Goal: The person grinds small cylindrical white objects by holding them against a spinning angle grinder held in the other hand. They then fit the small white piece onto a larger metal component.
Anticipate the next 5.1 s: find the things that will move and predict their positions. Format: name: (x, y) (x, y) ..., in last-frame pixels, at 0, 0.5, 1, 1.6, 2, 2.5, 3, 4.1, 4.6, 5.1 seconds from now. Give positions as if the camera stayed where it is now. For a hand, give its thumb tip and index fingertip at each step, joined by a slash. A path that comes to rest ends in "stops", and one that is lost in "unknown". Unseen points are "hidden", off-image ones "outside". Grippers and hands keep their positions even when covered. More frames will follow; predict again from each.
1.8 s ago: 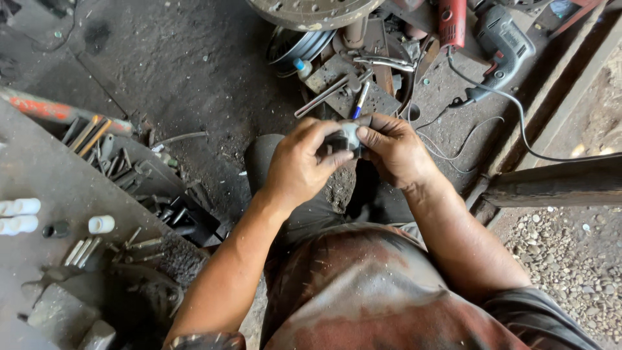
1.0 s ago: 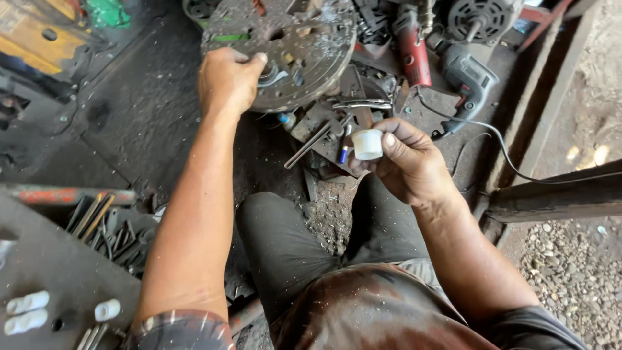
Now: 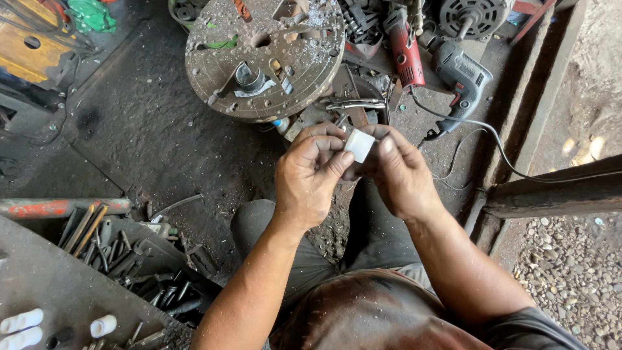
small white plastic bushing: (359, 146) (360, 142) (362, 140) (306, 147) (278, 146) (256, 152) (359, 206) (345, 213) (298, 199) (306, 194)
red angle grinder: (405, 50) (405, 50) (405, 50) (401, 39) (402, 36) (413, 55) (441, 145) (438, 156) (421, 193) (387, 225)
left hand: (348, 151)/(343, 148) (353, 153)/(353, 147) (357, 148)/(365, 144) (308, 165)/(305, 147) (284, 165)/(281, 147) (261, 165)/(262, 149) (356, 215)/(363, 207) (342, 218)/(349, 216) (300, 214)/(311, 196) (309, 209)/(316, 193)
right hand: (382, 141)/(356, 132) (362, 162)/(370, 126) (368, 147)/(361, 136) (397, 61)/(428, 60) (391, 73)/(421, 53) (417, 66)/(419, 69) (439, 145)/(426, 151) (432, 169)/(427, 170) (435, 222)/(414, 207) (404, 265)/(390, 252)

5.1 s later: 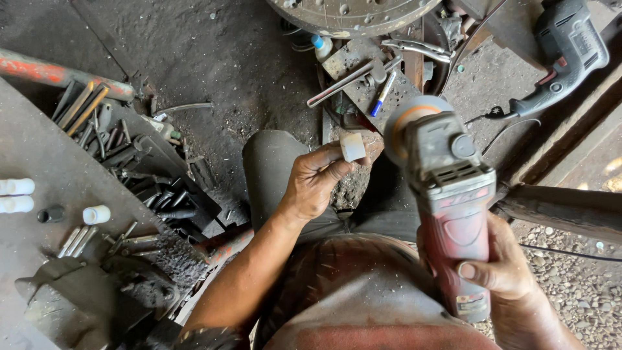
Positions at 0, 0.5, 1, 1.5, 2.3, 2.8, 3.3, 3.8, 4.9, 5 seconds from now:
small white plastic bushing: (353, 147) (339, 144) (328, 151) (334, 153) (360, 145) (365, 147) (365, 148) (369, 149) stops
red angle grinder: (455, 220) (471, 216) (474, 213) (471, 216) (447, 228) (452, 232) (452, 230) (455, 228) stops
left hand: (351, 166)/(363, 149) (323, 155)/(338, 165) (319, 160)/(319, 147) (335, 154)/(338, 137) (362, 143)/(366, 131) (370, 146)/(372, 136) stops
right hand: (462, 271)/(433, 242) (478, 268)/(447, 241) (481, 264)/(447, 223) (476, 267)/(443, 225) (458, 285)/(426, 254) (462, 286)/(431, 259) (461, 287)/(430, 260) (464, 286)/(434, 259) (468, 286)/(436, 252) (466, 288)/(436, 260)

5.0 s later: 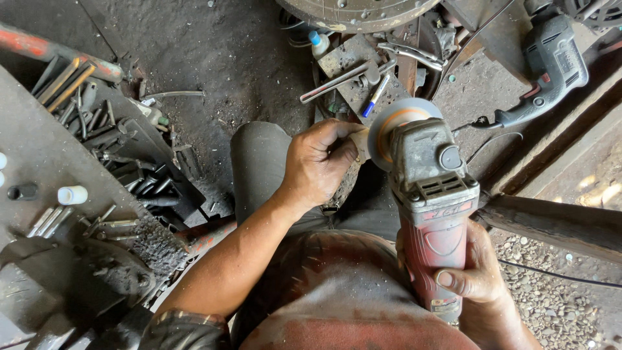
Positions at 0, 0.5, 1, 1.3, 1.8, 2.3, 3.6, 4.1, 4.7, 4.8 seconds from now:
left hand: (359, 143)/(363, 131) (358, 145)/(365, 132) (363, 143)/(365, 133) (363, 143)/(363, 133) (366, 143)/(365, 141) (368, 143)/(365, 142) (370, 143)/(367, 144) (365, 140)/(368, 140) stops
right hand: (440, 281)/(414, 255) (443, 281)/(413, 254) (451, 286)/(419, 237) (443, 286)/(413, 246) (437, 284)/(412, 261) (439, 286)/(413, 258) stops

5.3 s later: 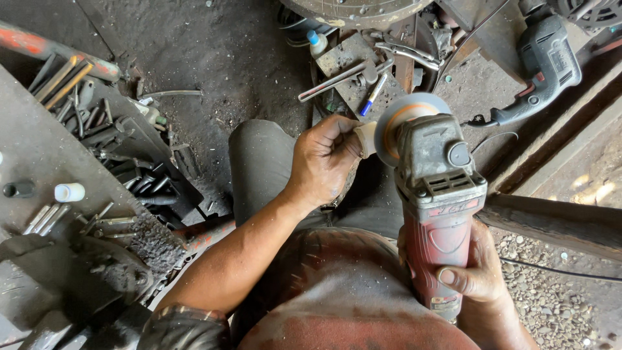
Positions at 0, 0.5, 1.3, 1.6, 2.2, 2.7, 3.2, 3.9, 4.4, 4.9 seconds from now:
left hand: (366, 136)/(368, 133) (366, 137)/(367, 134) (367, 142)/(366, 145) (368, 140)/(367, 145) (365, 139)/(366, 143) (370, 142)/(372, 141) (367, 138)/(366, 146) (369, 138)/(361, 151) stops
right hand: (443, 275)/(417, 245) (439, 278)/(415, 258) (436, 275)/(412, 244) (436, 276)/(414, 252) (442, 277)/(416, 231) (444, 278)/(416, 237) (447, 281)/(421, 241) (438, 278)/(412, 246) (441, 281)/(411, 246) (441, 278)/(412, 240)

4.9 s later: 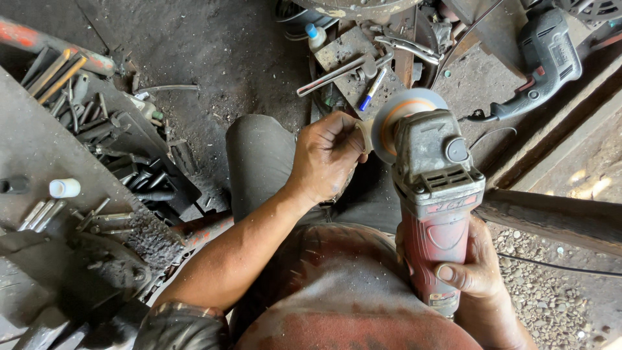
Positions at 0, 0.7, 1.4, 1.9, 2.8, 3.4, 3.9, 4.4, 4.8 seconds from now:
red angle grinder: (440, 215) (442, 214) (437, 209) (435, 208) (489, 199) (439, 202) stops
left hand: (369, 131)/(361, 148) (367, 136)/(369, 145) (366, 133)/(361, 143) (367, 133)/(363, 146) (361, 127)/(364, 132) (366, 121)/(358, 136) (369, 125)/(359, 143) stops
right hand: (443, 273)/(413, 235) (443, 273)/(415, 232) (439, 264)/(415, 240) (437, 264)/(413, 244) (487, 258)/(452, 210) (442, 259)/(415, 222) (437, 259)/(415, 216) (442, 258)/(417, 233) (439, 258)/(413, 225)

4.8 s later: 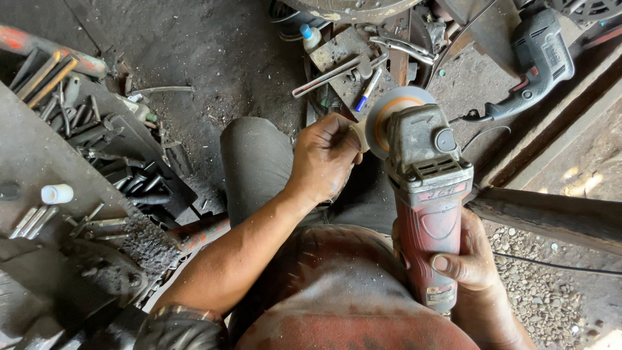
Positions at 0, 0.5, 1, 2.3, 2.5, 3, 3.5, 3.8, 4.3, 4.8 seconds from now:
left hand: (363, 134)/(357, 148) (363, 133)/(360, 145) (364, 135)/(365, 128) (362, 133)/(360, 141) (360, 129)/(357, 140) (362, 127)/(363, 141) (365, 127)/(365, 140) (362, 127)/(362, 140) (363, 127)/(364, 136) (356, 126)/(359, 130)
right hand: (437, 263)/(410, 229) (437, 263)/(414, 242) (448, 267)/(415, 227) (439, 260)/(411, 236) (448, 258)/(417, 236) (433, 264)/(413, 223) stops

